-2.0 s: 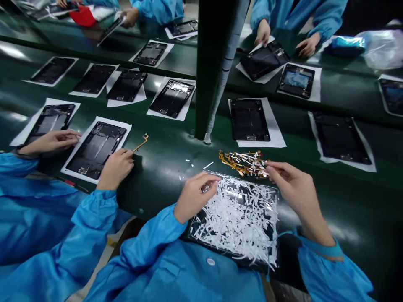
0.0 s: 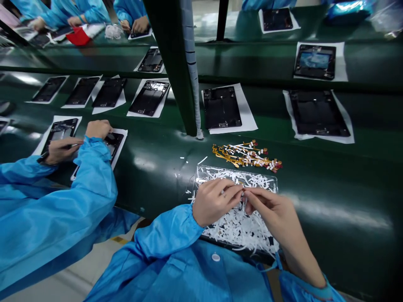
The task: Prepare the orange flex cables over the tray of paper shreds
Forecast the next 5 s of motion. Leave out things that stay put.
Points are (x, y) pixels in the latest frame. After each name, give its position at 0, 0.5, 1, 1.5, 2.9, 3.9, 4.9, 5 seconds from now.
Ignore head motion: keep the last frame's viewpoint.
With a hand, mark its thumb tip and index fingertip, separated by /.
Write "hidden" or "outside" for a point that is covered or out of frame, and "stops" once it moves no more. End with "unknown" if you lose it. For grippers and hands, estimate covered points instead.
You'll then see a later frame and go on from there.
orange flex cable: (243, 195) (241, 195) (242, 194) (240, 191) (244, 197) (246, 190) (239, 183) (237, 181)
left hand: (238, 193)/(241, 188) (231, 188)/(233, 189) (238, 192)/(241, 189) (230, 189)/(232, 189) (239, 193)/(242, 193) (243, 193)/(242, 189) (238, 186)/(235, 187) (238, 184)/(234, 186)
right hand: (246, 194)/(239, 192) (246, 193)/(241, 193) (245, 194)/(241, 192) (247, 195)/(244, 194) (247, 201)/(244, 202) (254, 196)/(246, 172) (243, 184)/(245, 188) (242, 184)/(244, 188)

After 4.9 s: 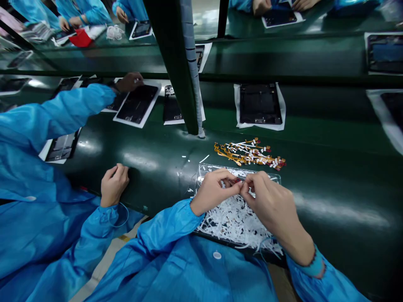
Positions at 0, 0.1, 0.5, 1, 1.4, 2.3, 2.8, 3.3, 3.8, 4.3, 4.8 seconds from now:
orange flex cable: (242, 181) (240, 180) (239, 180) (237, 182) (241, 183) (133, 152) (133, 152) hidden hidden hidden hidden
orange flex cable: hidden hidden hidden hidden hidden hidden hidden (268, 162) (276, 160) (269, 179) (255, 185)
left hand: (241, 185)/(238, 186) (241, 182)/(237, 185) (241, 180)/(242, 186) (239, 182)/(244, 184) (239, 187)/(243, 189) (133, 167)/(129, 162) (246, 166)/(249, 159) (257, 158)/(257, 156) (266, 157)/(263, 152) (266, 181)/(268, 177) (253, 185)/(256, 172)
right hand: (246, 183)/(248, 187) (245, 183)/(247, 187) (247, 190)/(245, 188) (243, 187)/(240, 180) (248, 186)/(246, 187) (250, 159)/(249, 159) (261, 155)/(258, 154) (274, 160)/(273, 162) (293, 162)/(286, 160) (275, 188)/(272, 177) (255, 190)/(251, 191)

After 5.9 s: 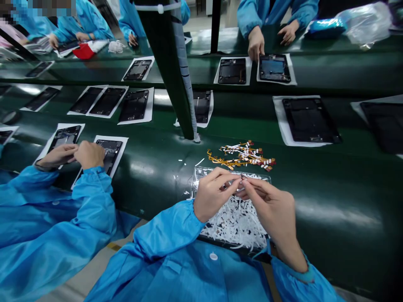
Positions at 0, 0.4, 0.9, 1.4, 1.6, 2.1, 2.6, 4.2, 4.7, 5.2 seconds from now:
orange flex cable: (242, 180) (239, 186) (238, 192) (239, 189) (238, 188) (238, 187) (239, 186) (254, 196) (246, 185) (241, 183)
left hand: (239, 181)/(240, 177) (229, 182)/(231, 182) (234, 184)/(236, 177) (233, 185)/(235, 185) (227, 184)/(229, 185) (233, 184)/(235, 184) (227, 184)/(229, 184) (256, 200)/(255, 192) (244, 190)/(245, 188) (241, 183)/(236, 186)
right hand: (244, 185)/(240, 182) (245, 187)/(241, 186) (242, 186)/(240, 189) (241, 186)/(237, 189) (244, 186)/(242, 190) (241, 185)/(239, 188) (244, 186)/(242, 190) unknown

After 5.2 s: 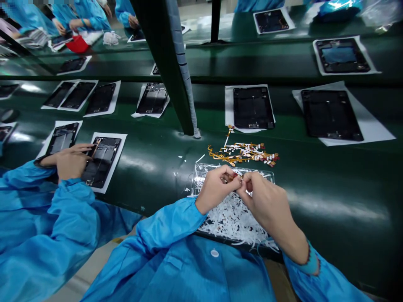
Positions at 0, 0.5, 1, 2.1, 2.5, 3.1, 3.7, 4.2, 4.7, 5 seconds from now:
orange flex cable: (240, 179) (235, 175) (233, 174) (142, 150) stops
orange flex cable: (227, 138) (227, 138) (227, 138) (212, 139) (215, 136) (234, 137) (252, 130) (246, 156) (240, 183) (241, 171)
left hand: (240, 179)/(234, 181) (239, 175)/(238, 183) (234, 177)/(237, 178) (127, 162)/(124, 158) (155, 161)/(158, 157) (230, 148)/(232, 148) (231, 149)/(234, 141) (241, 157)/(241, 165) (240, 182)/(238, 190) (242, 173)/(242, 178)
right hand: (243, 183)/(244, 186) (241, 184)/(239, 179) (238, 177)/(238, 177) (218, 132)/(222, 134) (215, 126)/(219, 130) (241, 133)/(241, 134) (263, 133)/(259, 128) (272, 170)/(268, 161) (246, 186)/(240, 181) (245, 184)/(245, 173)

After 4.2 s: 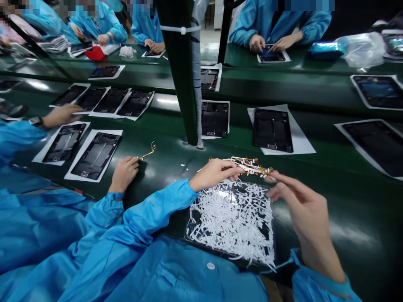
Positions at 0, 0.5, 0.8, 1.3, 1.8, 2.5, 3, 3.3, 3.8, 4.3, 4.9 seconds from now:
orange flex cable: (253, 170) (246, 194) (247, 184) (243, 183) (241, 183) (239, 184) (236, 185) (239, 186) (238, 188) (239, 189) (240, 191)
left hand: (246, 171)/(245, 178) (245, 195)/(242, 203) (247, 186)/(246, 191) (241, 186)/(243, 178) (236, 185)/(244, 173) (236, 186)/(237, 184) (232, 185)/(234, 185) (228, 187)/(235, 184) (231, 186)/(237, 183) (235, 192)/(237, 189) (233, 191)/(230, 190)
right hand: (275, 185)/(271, 176) (250, 199)/(244, 193) (249, 197)/(249, 186) (242, 192)/(241, 184) (246, 192)/(242, 189) (241, 192)/(237, 188) (237, 192)/(234, 189) (246, 194)/(244, 195) (243, 195)/(240, 196) (240, 194)/(236, 192) (245, 196)/(242, 200)

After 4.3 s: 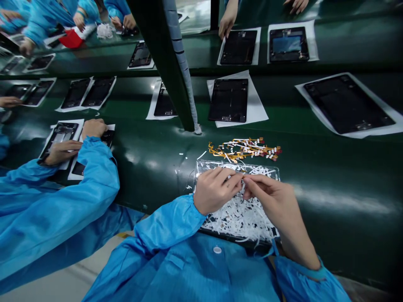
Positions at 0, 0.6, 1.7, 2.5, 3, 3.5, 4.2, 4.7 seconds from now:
orange flex cable: (244, 177) (245, 179) (245, 182) (254, 185) (246, 188) (294, 191) (252, 181) (245, 178)
left hand: (239, 180)/(241, 177) (237, 179)/(234, 178) (241, 182)/(244, 173) (222, 166)/(227, 163) (242, 186)/(244, 186) (245, 192)/(252, 178) (249, 185)/(253, 185) (249, 182)/(241, 185)
right hand: (245, 181)/(240, 179) (250, 183)/(248, 187) (252, 186)/(250, 188) (255, 190)/(251, 188) (244, 192)/(240, 191) (299, 203)/(299, 164) (259, 187)/(258, 185) (253, 181)/(256, 185)

